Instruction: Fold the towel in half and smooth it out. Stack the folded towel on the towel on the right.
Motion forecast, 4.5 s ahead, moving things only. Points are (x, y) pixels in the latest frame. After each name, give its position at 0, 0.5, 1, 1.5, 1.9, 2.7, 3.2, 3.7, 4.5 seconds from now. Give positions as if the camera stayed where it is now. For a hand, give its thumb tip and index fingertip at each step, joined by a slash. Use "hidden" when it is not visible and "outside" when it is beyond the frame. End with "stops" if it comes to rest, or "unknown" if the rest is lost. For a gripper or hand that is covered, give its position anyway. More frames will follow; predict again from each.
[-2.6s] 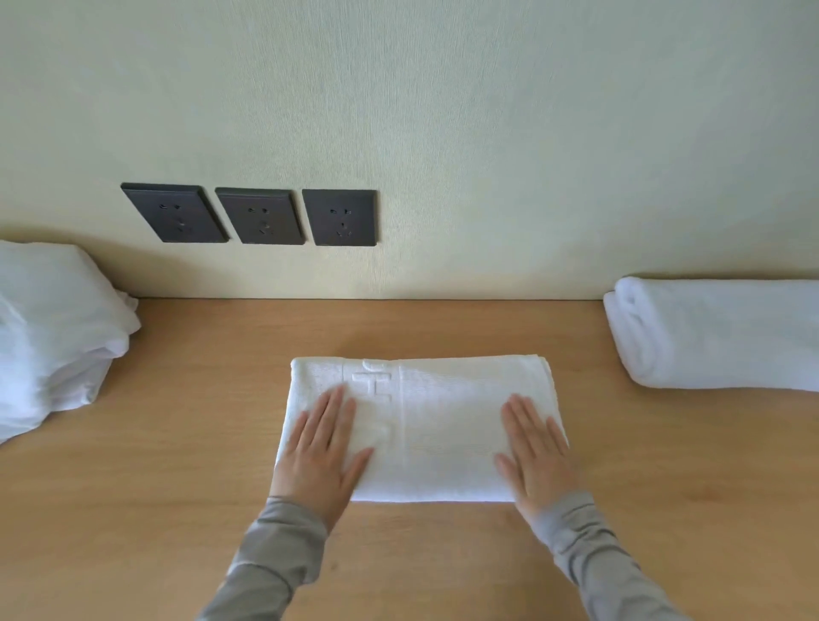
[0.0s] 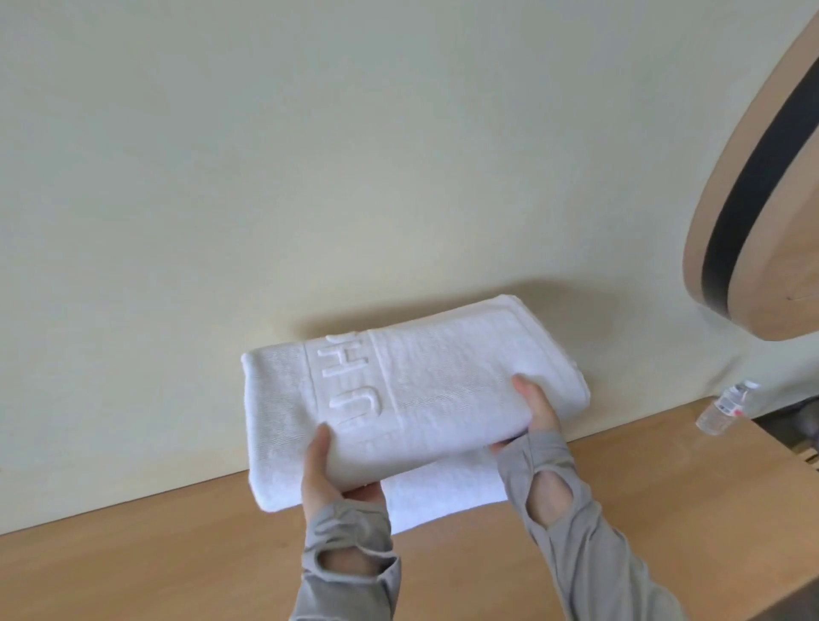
folded white towel with embossed letters: (412, 391) (442, 442) (439, 442) (436, 440) (429, 428) stops
left hand: (329, 420)/(334, 426) (363, 465)/(363, 465) (336, 415)/(343, 454) (346, 399)/(330, 426) (420, 399)/(406, 368) (334, 412)/(315, 382) outside unknown
right hand: (507, 367)/(504, 376) (522, 425)/(513, 428) (510, 383)/(517, 418) (508, 389)/(518, 391) (462, 392)/(456, 370) (419, 381)/(419, 356) outside unknown

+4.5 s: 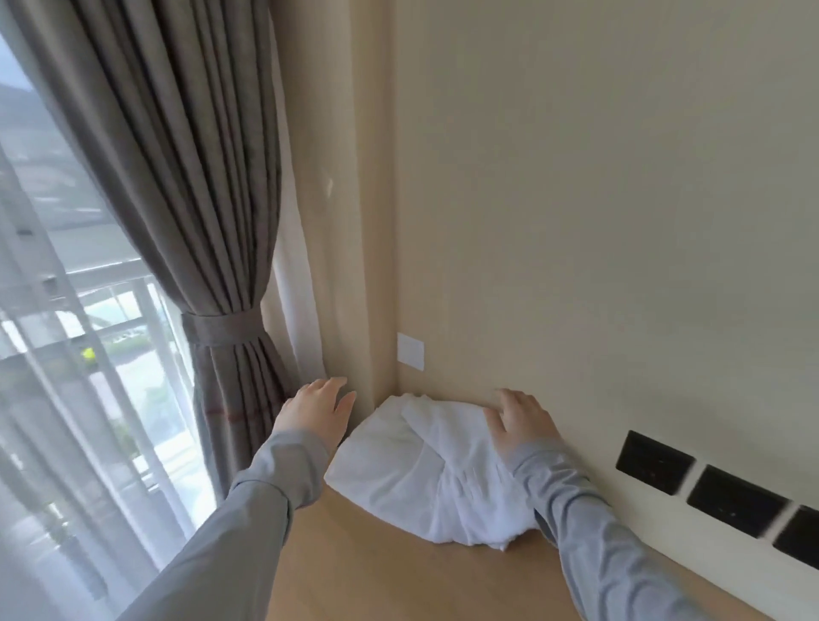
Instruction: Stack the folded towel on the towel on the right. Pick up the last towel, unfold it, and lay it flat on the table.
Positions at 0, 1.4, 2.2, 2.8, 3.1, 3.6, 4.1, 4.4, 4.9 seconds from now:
white towel with U Hotel logo: (433, 471) (460, 467) (514, 440) outside outside outside outside outside outside
left hand: (348, 387)/(343, 372) (439, 403)/(430, 401) (477, 309)/(472, 312) (746, 478)/(733, 479) outside outside outside outside outside/(610, 599)
right hand: (490, 405)/(494, 390) (511, 403)/(537, 428) (656, 413)/(687, 424) outside outside outside outside outside outside

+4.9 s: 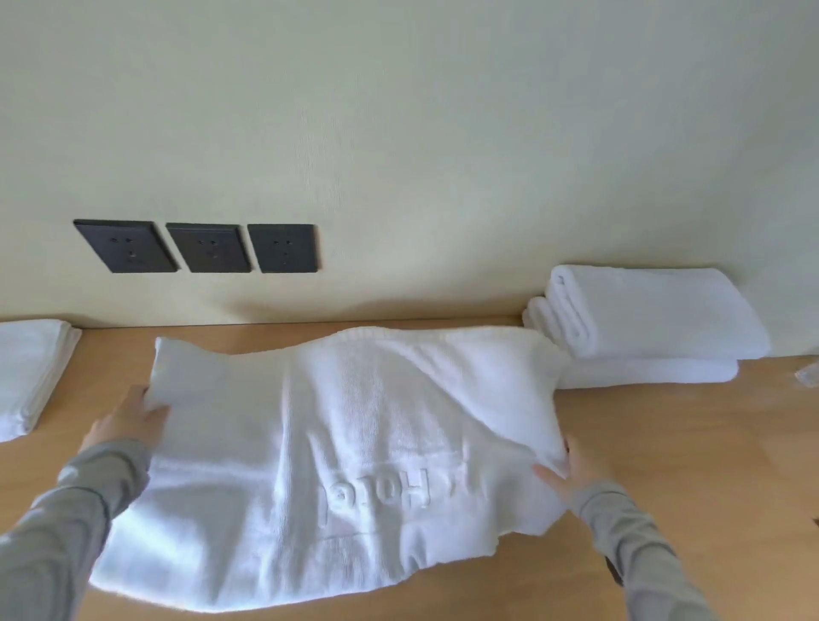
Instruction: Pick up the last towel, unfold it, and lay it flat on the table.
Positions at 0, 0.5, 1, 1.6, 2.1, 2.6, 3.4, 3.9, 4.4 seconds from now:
white towel with U Hotel logo: (346, 461) (350, 464) (344, 428) (302, 420) (302, 416) (301, 416) (257, 415) (279, 340) (382, 251)
left hand: (167, 409)/(149, 400) (181, 458)/(139, 448) (175, 471)/(137, 468) (155, 408)/(138, 401) (151, 385)/(153, 372) (164, 356)/(166, 349) (138, 390)/(147, 382) (69, 275)/(47, 276) (64, 135)/(95, 150)
right hand: (531, 463)/(553, 445) (410, 412)/(423, 376) (196, 421)/(189, 398) (160, 375)/(156, 375) (170, 372)/(165, 368) (173, 348)/(168, 339) (194, 237)/(206, 234) (369, 89)/(378, 82) outside

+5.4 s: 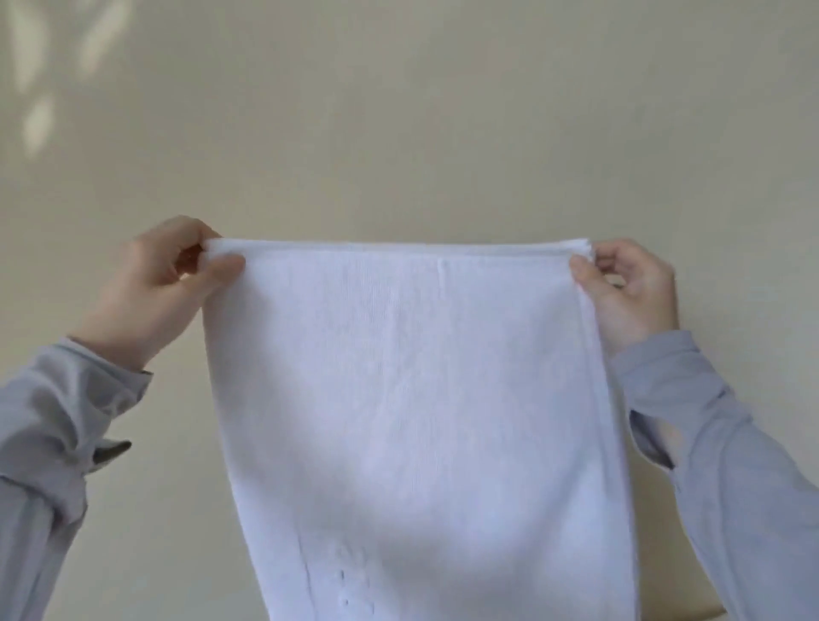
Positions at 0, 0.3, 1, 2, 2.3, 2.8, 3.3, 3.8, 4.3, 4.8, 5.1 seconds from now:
white towel with U Hotel logo: (422, 474) (434, 490) (551, 504) outside outside outside stops
left hand: (236, 252)/(220, 257) (279, 318)/(265, 324) (396, 360)/(364, 376) outside unknown
right hand: (575, 257)/(585, 252) (578, 301)/(587, 298) (605, 245)/(607, 240) outside outside outside outside outside outside outside outside

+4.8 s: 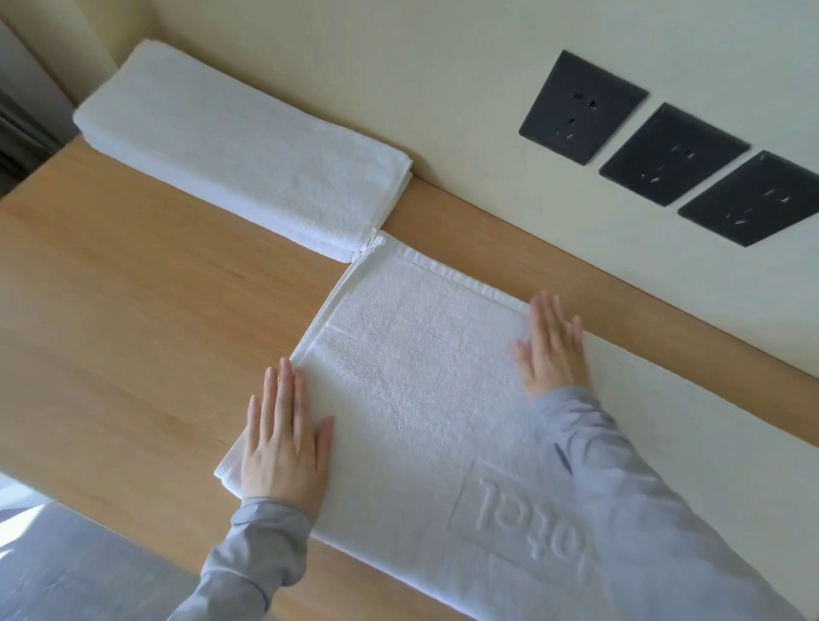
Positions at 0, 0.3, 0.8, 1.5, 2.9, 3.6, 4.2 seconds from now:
white towel with U Hotel logo: (537, 455) (537, 455) (537, 455) (537, 455) (514, 452) (532, 464) (505, 451)
left hand: (329, 409)/(294, 370) (441, 435)/(412, 396) (450, 445)/(410, 392) (526, 493)/(492, 441) (539, 500)/(505, 442) stops
right hand: (518, 338)/(534, 300) (424, 497)/(418, 452) (628, 372)/(629, 335) (623, 446)/(614, 394) outside/(792, 494) outside outside

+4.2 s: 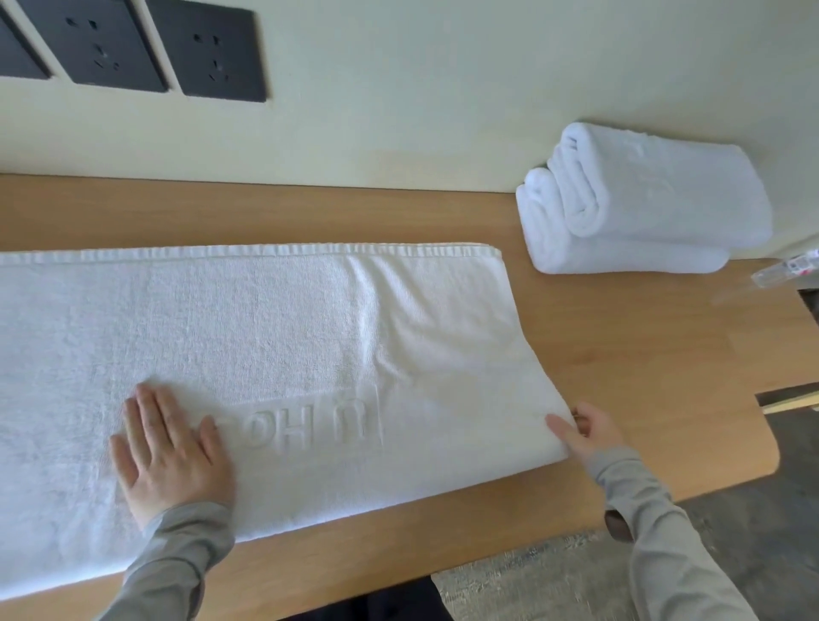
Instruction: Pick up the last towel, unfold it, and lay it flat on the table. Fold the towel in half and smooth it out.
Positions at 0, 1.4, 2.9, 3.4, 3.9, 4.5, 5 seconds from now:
white towel with U Hotel logo: (243, 391) (242, 393) (242, 393) (242, 393) (242, 393) (267, 375) (281, 378)
left hand: (205, 418)/(154, 391) (208, 416)/(158, 390) (360, 385)/(312, 365) (357, 387)/(312, 366) (351, 388)/(309, 368) (469, 456)/(462, 482) (517, 436)/(520, 463)
right hand: (542, 420)/(550, 424) (410, 443)/(413, 398) (444, 345)/(424, 312) (442, 383)/(433, 344) (504, 346)/(501, 308) (463, 259)/(464, 240) (482, 246)/(475, 228)

